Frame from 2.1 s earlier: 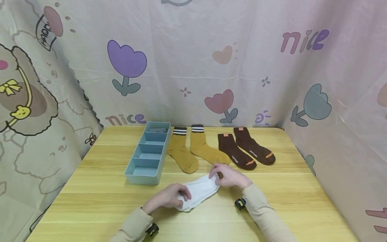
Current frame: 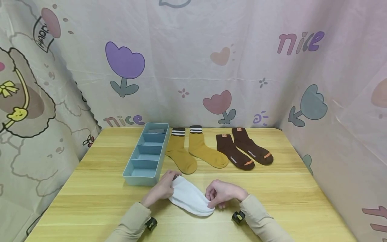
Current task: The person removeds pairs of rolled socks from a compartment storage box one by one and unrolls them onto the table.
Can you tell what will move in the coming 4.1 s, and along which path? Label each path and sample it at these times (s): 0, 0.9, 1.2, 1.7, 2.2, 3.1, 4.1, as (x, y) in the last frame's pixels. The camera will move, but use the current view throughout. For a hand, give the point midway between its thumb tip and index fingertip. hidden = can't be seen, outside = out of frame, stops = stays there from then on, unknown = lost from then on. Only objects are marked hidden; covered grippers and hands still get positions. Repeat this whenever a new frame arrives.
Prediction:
white ankle sock: (191, 196) (190, 198) (191, 198) (194, 196) (200, 191) (213, 191) (214, 192)
left hand: (170, 185) (173, 187) (174, 184) (177, 178) (182, 174) (194, 178) (192, 182)
right hand: (206, 209) (204, 215) (204, 216) (207, 216) (214, 210) (231, 207) (231, 200)

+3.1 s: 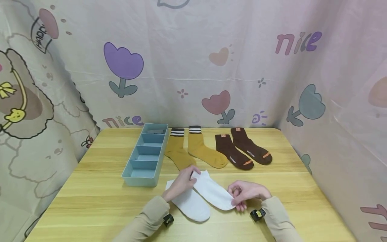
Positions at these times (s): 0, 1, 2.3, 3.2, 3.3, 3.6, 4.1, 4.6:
white ankle sock: (213, 191) (214, 192) (207, 194) (209, 195) (209, 195) (209, 195) (203, 190) (203, 190)
left hand: (193, 178) (192, 182) (186, 193) (189, 193) (189, 193) (190, 191) (186, 183) (175, 173)
right hand: (230, 207) (230, 200) (222, 207) (225, 207) (225, 206) (225, 204) (222, 199) (217, 186)

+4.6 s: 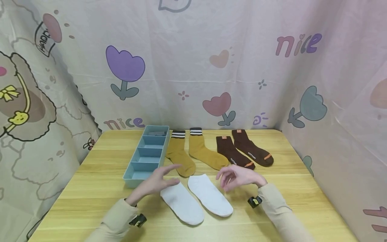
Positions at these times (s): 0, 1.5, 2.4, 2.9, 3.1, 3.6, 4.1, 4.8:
left hand: (176, 175) (127, 155) stops
right hand: (218, 188) (170, 138) (154, 130) (149, 130) (149, 132) (148, 134) unknown

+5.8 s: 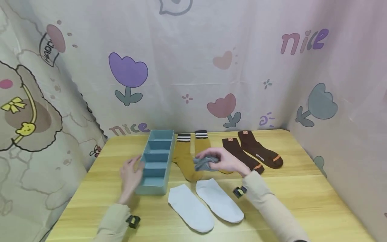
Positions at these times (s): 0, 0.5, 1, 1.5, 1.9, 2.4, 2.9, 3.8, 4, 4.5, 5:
gray ankle sock: (205, 162) (228, 179) (245, 187) (250, 193) (251, 195) (251, 196) (250, 196) (250, 196) (250, 196) stops
left hand: (139, 159) (215, 184) (236, 194) (240, 201) (242, 204) (241, 204) (244, 204) (243, 211) stops
right hand: (200, 163) (227, 179) (244, 188) (247, 192) (249, 192) (248, 193) (247, 193) (244, 191) (243, 188) (241, 182) (239, 181)

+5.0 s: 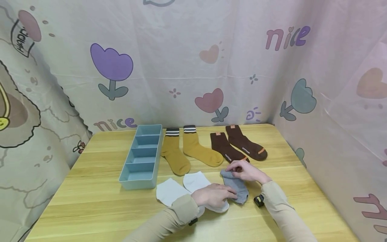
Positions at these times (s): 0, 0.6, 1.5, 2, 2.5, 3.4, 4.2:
left hand: (229, 202) (229, 202) (223, 194) (220, 186) (220, 187) (219, 185) (216, 180)
right hand: (226, 174) (225, 172) (234, 172) (236, 171) (241, 173) (247, 179) (252, 189)

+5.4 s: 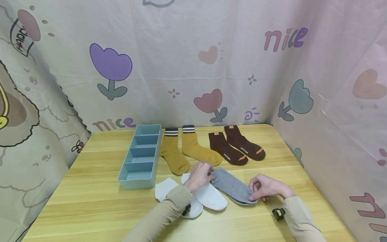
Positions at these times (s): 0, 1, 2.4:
gray ankle sock: (233, 186) (238, 181) (250, 177)
left hand: (211, 176) (215, 168) (228, 165)
right hand: (250, 199) (258, 195) (266, 188)

